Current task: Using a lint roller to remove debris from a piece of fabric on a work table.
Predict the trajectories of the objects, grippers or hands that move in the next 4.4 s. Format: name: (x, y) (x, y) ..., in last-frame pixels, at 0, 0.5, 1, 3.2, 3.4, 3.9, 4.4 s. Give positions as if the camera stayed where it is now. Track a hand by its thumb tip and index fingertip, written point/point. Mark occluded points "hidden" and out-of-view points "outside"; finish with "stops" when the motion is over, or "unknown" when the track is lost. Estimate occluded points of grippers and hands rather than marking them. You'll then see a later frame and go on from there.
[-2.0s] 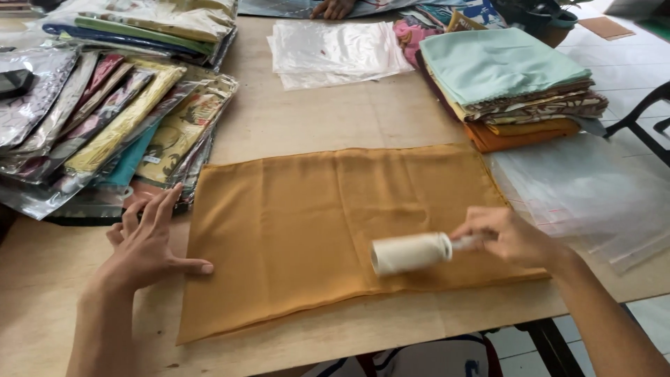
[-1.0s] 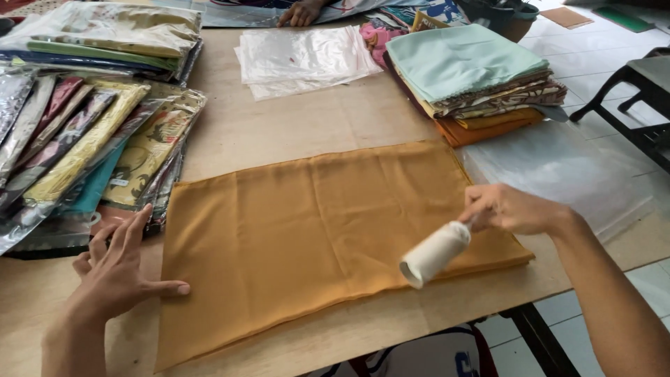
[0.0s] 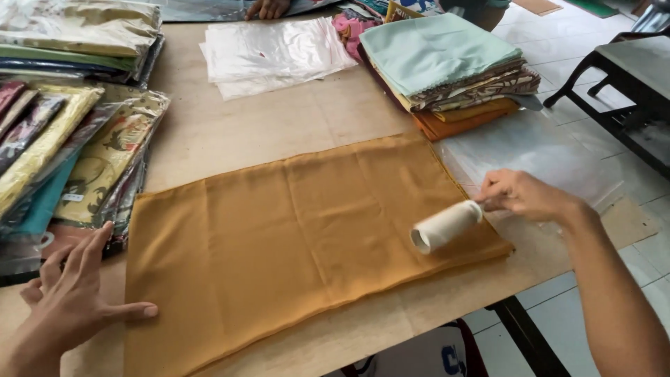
white-handled lint roller: (463, 218) (435, 133) (437, 204) (520, 157) (521, 166) (521, 157) (521, 157)
right hand: (486, 209)/(473, 210) (458, 149)/(455, 142) (458, 237)/(455, 235) (525, 186)/(548, 165) (516, 200)/(525, 178) (324, 326)/(319, 299) (410, 261)/(391, 260)

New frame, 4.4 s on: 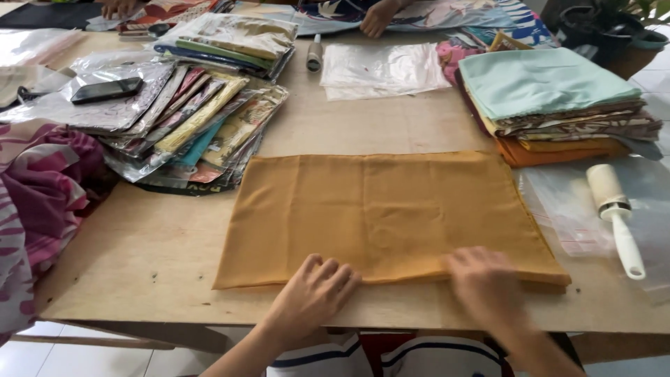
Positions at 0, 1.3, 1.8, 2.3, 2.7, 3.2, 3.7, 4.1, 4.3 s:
mustard-yellow fabric: (379, 215) (390, 265) (376, 235) (398, 322) (381, 239) (372, 238) (372, 223) stops
left hand: (341, 285)/(353, 277) (187, 172)/(187, 169) (213, 158)/(214, 155) (162, 176)/(165, 175) (250, 177)/(245, 178) (256, 157)/(253, 156) (250, 237)/(223, 225) (237, 250)/(224, 231) (235, 254)/(222, 236)
right hand: (462, 266)/(443, 260) (598, 174)/(589, 166) (574, 159)/(569, 157) (581, 165)/(561, 163) (503, 164)/(504, 162) (492, 154)/(499, 154) (541, 265)/(546, 239) (545, 290)/(533, 281) (554, 302)/(539, 291)

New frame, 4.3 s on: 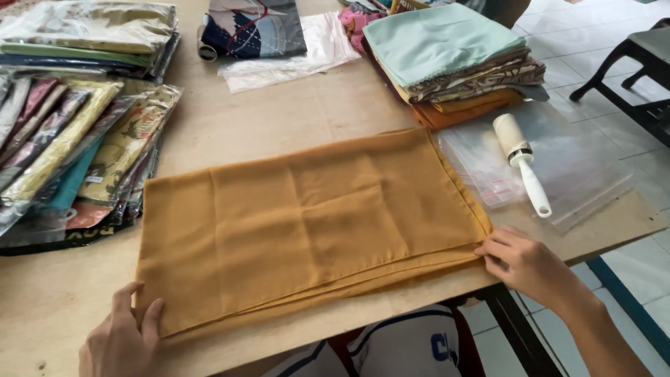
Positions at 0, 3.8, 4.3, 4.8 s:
white-handled lint roller: (517, 150) (398, 220) (388, 219) (322, 176)
left hand: (159, 304)/(136, 287) (387, 216)/(392, 210) (390, 194)/(377, 171) (239, 181)/(229, 168)

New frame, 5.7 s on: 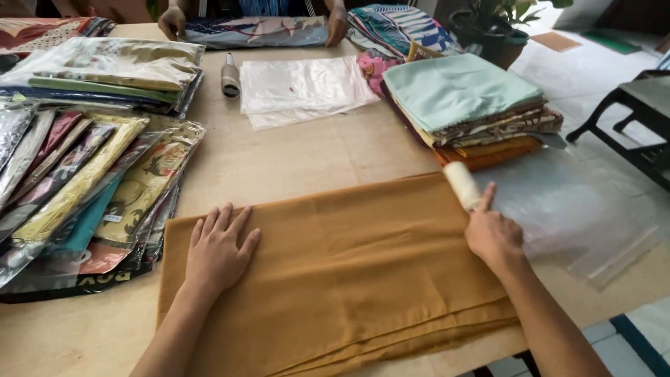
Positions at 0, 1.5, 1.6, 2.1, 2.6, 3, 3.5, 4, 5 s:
white-handled lint roller: (469, 198) (468, 218) (427, 249) (342, 273) (471, 239) (422, 283) (372, 304) (528, 269) (431, 303)
left hand: (259, 232)/(250, 211) (252, 235)/(243, 206) (267, 244)/(261, 210) (289, 259)/(286, 217) (278, 251)/(266, 225) (313, 282)/(310, 229) (296, 266)/(298, 230) (294, 262)/(285, 233) (302, 271)/(295, 235)
right hand: (472, 215)/(492, 187) (475, 252)/(486, 238) (446, 284)/(457, 261) (360, 304)/(349, 257) (472, 263)/(484, 231) (440, 311)/(450, 264) (381, 332)/(389, 290) (526, 287)/(546, 307) (451, 341)/(462, 336)

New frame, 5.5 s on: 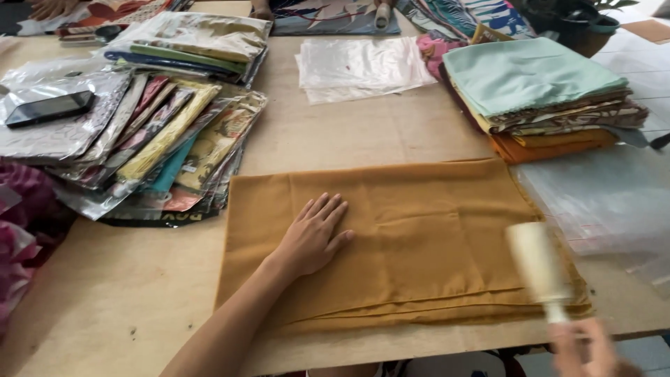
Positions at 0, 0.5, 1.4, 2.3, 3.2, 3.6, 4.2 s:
white-handled lint roller: (549, 288) (536, 284) (564, 280) (498, 277) (526, 239) (451, 244) (556, 230)
right hand: (558, 322)/(561, 333) (546, 316)/(554, 330) (573, 311)/(586, 323) (508, 315)/(527, 325) (528, 268)/(541, 284) (471, 278)/(483, 288) (555, 265)/(564, 274)

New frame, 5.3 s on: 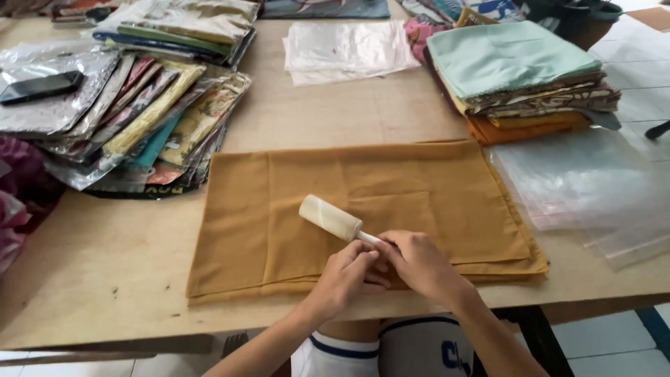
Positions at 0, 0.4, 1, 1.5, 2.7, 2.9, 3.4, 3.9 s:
white-handled lint roller: (348, 227) (346, 204) (291, 184) (286, 180) (228, 189) (271, 192) (323, 222) (206, 208)
left hand: (372, 254)/(382, 259) (361, 222)/(360, 241) (284, 213)/(277, 210) (276, 227)/(270, 214) (217, 223)/(208, 201) (252, 221)/(250, 201) (315, 244)/(303, 223) (203, 238)/(195, 229)
right hand: (375, 244)/(377, 253) (364, 250)/(357, 236) (414, 178)/(418, 156) (416, 178)/(419, 157) (428, 192)/(421, 164) (429, 188)/(421, 160) (399, 211)/(390, 164) (405, 189)/(400, 154)

